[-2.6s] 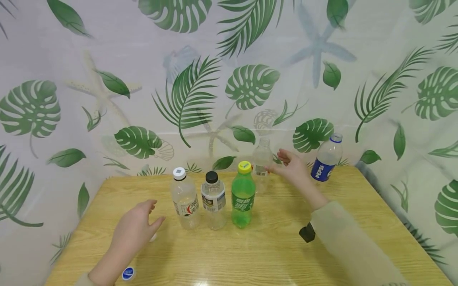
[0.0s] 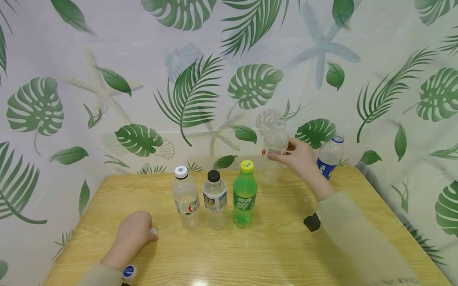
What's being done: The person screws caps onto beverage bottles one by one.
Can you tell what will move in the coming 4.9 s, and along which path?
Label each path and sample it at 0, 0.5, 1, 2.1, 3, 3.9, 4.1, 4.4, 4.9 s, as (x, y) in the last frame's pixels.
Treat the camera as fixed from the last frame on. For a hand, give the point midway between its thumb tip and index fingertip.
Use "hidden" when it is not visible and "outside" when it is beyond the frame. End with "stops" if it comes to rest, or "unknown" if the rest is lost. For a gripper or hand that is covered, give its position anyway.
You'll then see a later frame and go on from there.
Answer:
clear bottle with red and white label: (274, 151) (281, 140) (283, 158) (249, 215) (243, 228) stops
plain white bottle cap: (153, 231) (153, 232) (153, 231) (153, 232) (153, 232) (153, 232) (153, 232) (154, 231) (169, 226)
left hand: (167, 228) (166, 229) (166, 229) (167, 228) (167, 228) (167, 228) (167, 229) (167, 228) (181, 224)
right hand: (276, 149) (282, 141) (283, 158) (250, 206) (245, 218) (244, 220) stops

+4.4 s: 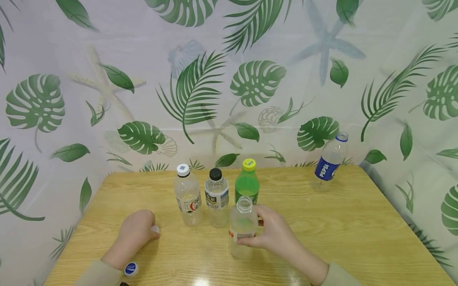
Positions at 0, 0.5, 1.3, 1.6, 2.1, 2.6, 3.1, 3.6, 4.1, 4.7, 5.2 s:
plain white bottle cap: (155, 229) (171, 224) (212, 194) (229, 190) (246, 201) (248, 204) (246, 201) stops
left hand: (169, 225) (183, 222) (217, 191) (228, 187) (243, 195) (247, 197) (254, 199) (254, 199) (255, 199) (257, 199) (259, 199)

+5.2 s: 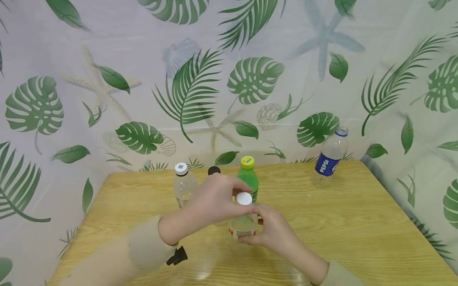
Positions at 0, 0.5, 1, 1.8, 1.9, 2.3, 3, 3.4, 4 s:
left hand: (258, 198) (260, 201) (262, 196) (263, 197) (264, 198) (263, 202) (264, 204) (258, 204) (244, 215)

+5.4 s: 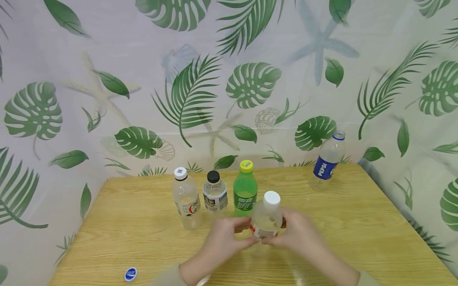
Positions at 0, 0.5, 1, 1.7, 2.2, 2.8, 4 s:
clear bottle with red and white label: (266, 223) (273, 211) (275, 202) (274, 195) stops
plain white bottle cap: (272, 199) (280, 185) (281, 178) (280, 169) (278, 168) stops
left hand: (262, 221) (268, 211) (269, 209) (272, 209) (272, 209) (272, 209) (247, 228)
right hand: (268, 223) (274, 212) (277, 204) (277, 195) (276, 192) (275, 191) (283, 185)

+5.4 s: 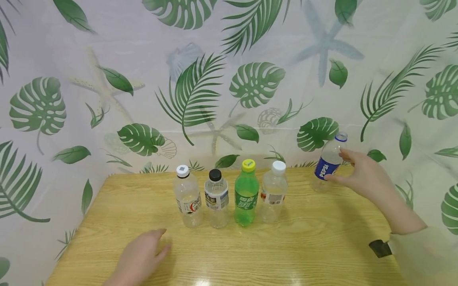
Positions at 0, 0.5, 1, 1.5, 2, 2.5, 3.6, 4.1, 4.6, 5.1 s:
Pepsi bottle with blue label: (330, 161) (330, 161) (330, 161) (330, 161) (330, 161) (330, 161) (328, 162) (330, 160) (331, 161) (331, 151)
left hand: (181, 231) (166, 234) (159, 248) (157, 254) (153, 260) stops
right hand: (330, 161) (346, 154) (348, 158) (343, 167) (334, 166) (328, 163) (325, 158) (326, 157) (328, 159) (327, 150)

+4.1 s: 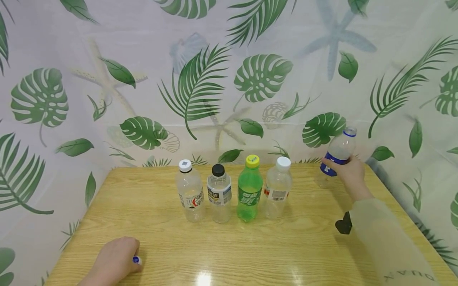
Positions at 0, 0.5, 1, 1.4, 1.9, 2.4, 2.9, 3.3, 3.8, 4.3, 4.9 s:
Pepsi bottle with blue label: (336, 157) (337, 159) (338, 148) (335, 129) (331, 111) (316, 117) (287, 149) (266, 175) (254, 200) (249, 214) (246, 224)
right hand: (332, 154) (334, 156) (333, 146) (329, 129) (324, 115) (306, 123) (277, 151) (259, 174) (248, 199) (246, 210) (244, 219)

